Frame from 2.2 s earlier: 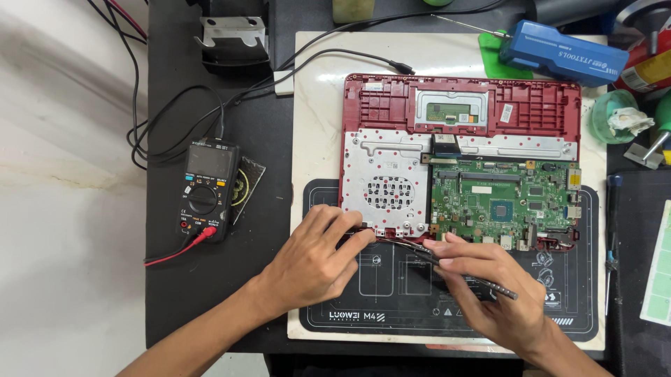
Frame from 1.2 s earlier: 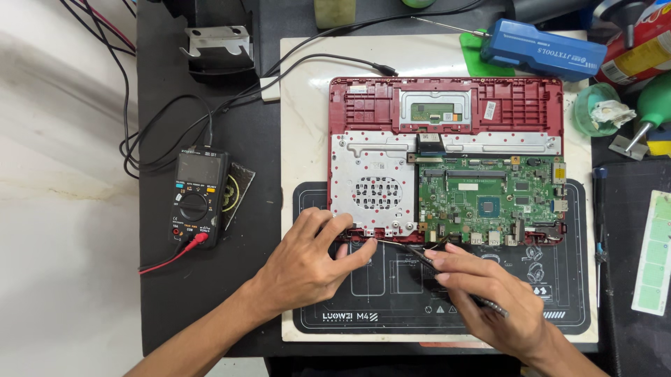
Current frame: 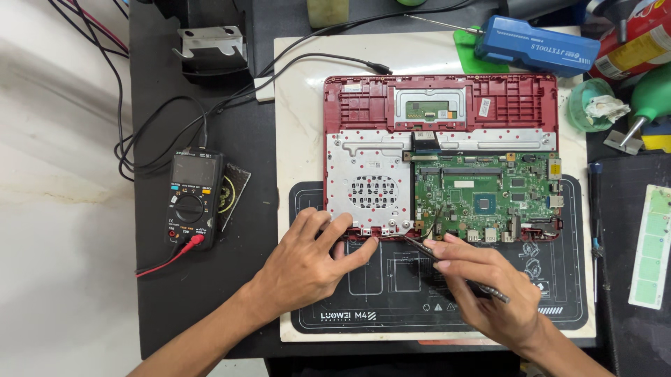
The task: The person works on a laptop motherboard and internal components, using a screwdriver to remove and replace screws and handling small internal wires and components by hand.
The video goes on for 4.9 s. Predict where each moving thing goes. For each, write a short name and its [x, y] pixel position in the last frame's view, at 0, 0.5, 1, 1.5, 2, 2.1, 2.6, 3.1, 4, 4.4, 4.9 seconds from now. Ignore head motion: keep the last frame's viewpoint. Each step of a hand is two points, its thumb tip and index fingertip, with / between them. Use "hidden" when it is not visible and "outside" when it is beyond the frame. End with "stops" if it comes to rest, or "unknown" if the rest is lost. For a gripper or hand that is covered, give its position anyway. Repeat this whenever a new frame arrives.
slim metal pry tool: [455, 268] [454, 270] [466, 247] [460, 246] [459, 246] [460, 248] [457, 255] [462, 238] [459, 231] [458, 253] [459, 259]
right hand: [440, 265]/[449, 255] [445, 270]/[449, 261] [454, 256]/[458, 240] [454, 254]/[454, 242] [453, 257]/[453, 245] [453, 257]/[452, 245] [445, 257]/[449, 249] [452, 247]/[456, 231] [455, 242]/[462, 225] [447, 256]/[448, 247] [447, 260]/[448, 252]

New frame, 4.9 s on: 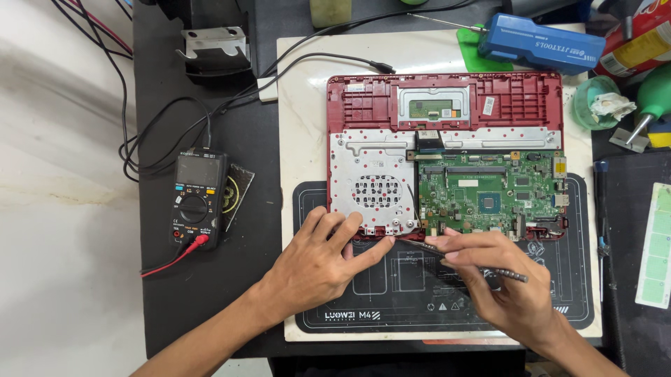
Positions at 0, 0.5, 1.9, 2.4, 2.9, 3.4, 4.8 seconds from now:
slim metal pry tool: [463, 259] [468, 241] [454, 265] [449, 276] [455, 265] [464, 251] [462, 251]
right hand: [451, 260]/[453, 252] [455, 252]/[458, 234] [450, 261]/[447, 257] [443, 272]/[438, 268] [449, 263]/[448, 257] [452, 258]/[455, 248] [441, 259]/[436, 232]

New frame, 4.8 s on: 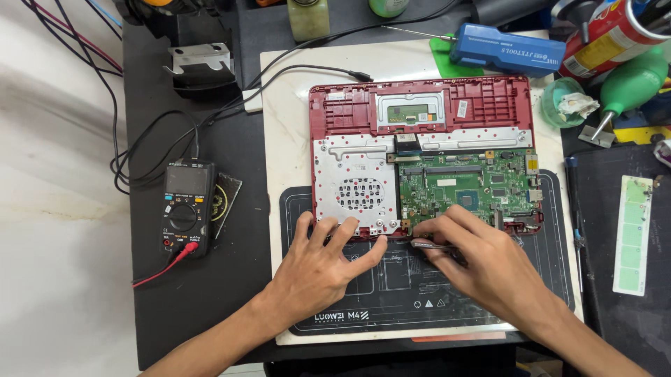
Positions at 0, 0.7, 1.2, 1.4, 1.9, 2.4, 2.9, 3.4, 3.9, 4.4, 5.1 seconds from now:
slim metal pry tool: [446, 248] [429, 254] [427, 251] [427, 250] [442, 247] [475, 288] [436, 303] [430, 297] stops
left hand: [344, 260]/[384, 243] [347, 259]/[384, 244] [347, 259]/[384, 245] [351, 259]/[388, 249] [396, 248]/[396, 228] [398, 233]/[395, 224] [397, 238]/[394, 229] [397, 237]/[392, 229] [397, 239]/[397, 229] [398, 243]/[397, 234] [396, 252]/[403, 234]
right hand: [426, 257]/[419, 231] [414, 259]/[414, 241] [412, 255]/[412, 234] [411, 255]/[408, 230] [416, 247]/[415, 231] [453, 289]/[445, 265] [436, 307]/[423, 291] [433, 299]/[416, 290] [433, 304]/[413, 289] [431, 300]/[412, 287] [432, 292]/[415, 283]

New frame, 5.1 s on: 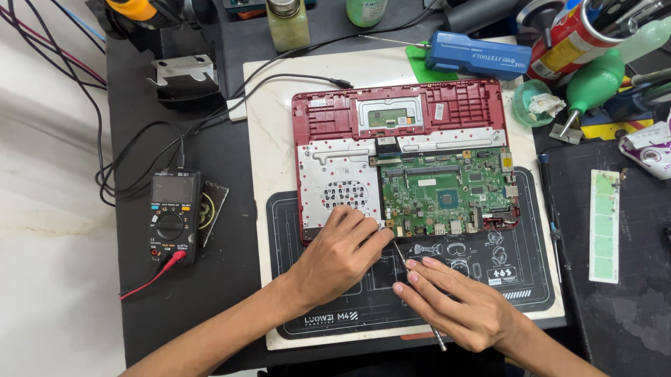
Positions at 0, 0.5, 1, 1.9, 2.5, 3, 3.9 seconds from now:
slim metal pry tool: [418, 294] [421, 295] [421, 292] [424, 286] [429, 292] [436, 292] [419, 302]
thin black and white antenna wires: hidden hidden [386, 231] [385, 231] [385, 233] [390, 232] [374, 225]
left hand: [382, 253]/[387, 234] [382, 244]/[380, 234] [384, 243]/[379, 236] [380, 240]/[373, 237] [384, 243]/[380, 232] [386, 226]/[386, 215] [315, 236]/[306, 223]
right hand: [418, 289]/[400, 281] [420, 290]/[404, 282] [420, 288]/[403, 279] [422, 286]/[408, 273] [428, 293]/[416, 277] [431, 295]/[422, 275] [415, 309]/[405, 300]

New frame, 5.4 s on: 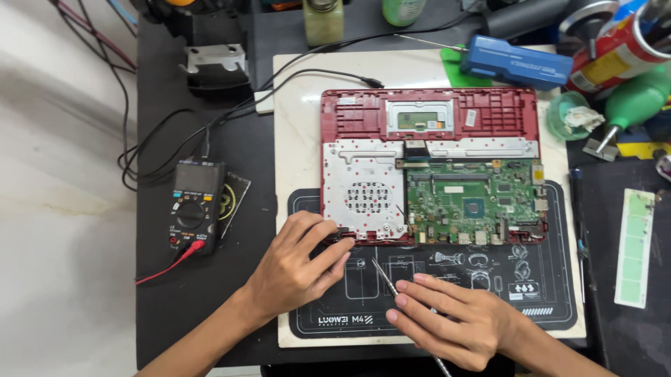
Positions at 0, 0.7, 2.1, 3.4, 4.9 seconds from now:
red laptop chassis with green motherboard: [432, 167] [432, 167] [421, 167] [473, 167] [427, 224]
slim metal pry tool: [411, 317] [523, 316] [425, 75] [667, 129] [475, 319]
thin black and white antenna wires: [399, 234] [399, 234] [399, 234] [387, 116] [470, 166]
left hand: [344, 257]/[347, 240] [383, 267]/[405, 232] [400, 267]/[423, 251] [394, 176]/[404, 154] [423, 169]/[454, 133]
right hand: [410, 325]/[398, 307] [503, 336]/[508, 313] [397, 106]/[429, 88] [586, 179]/[636, 190] [454, 311]/[438, 299]

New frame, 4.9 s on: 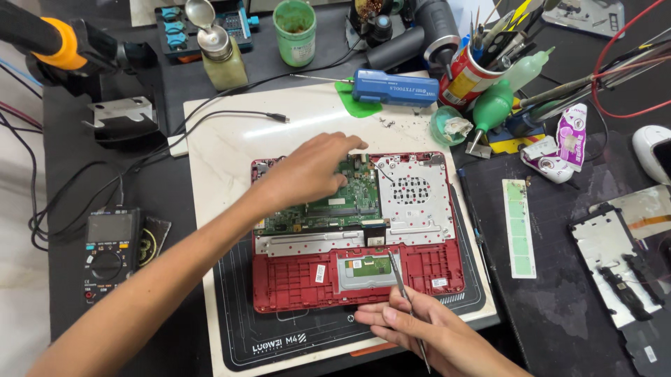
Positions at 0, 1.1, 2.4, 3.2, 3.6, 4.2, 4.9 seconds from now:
slim metal pry tool: [410, 312] [538, 221] hidden [430, 241] stops
left hand: [342, 181]/[362, 145] [358, 250]/[369, 219] [359, 259]/[370, 233] [360, 278]/[367, 243] [361, 277]/[367, 244] [368, 278]/[370, 243] [367, 277]/[371, 244]
right hand: [389, 308]/[377, 301] [510, 234]/[496, 227] [446, 246]/[416, 220] [444, 255]/[419, 233] [442, 253]/[420, 233] [439, 257]/[413, 230] [440, 260]/[414, 233]

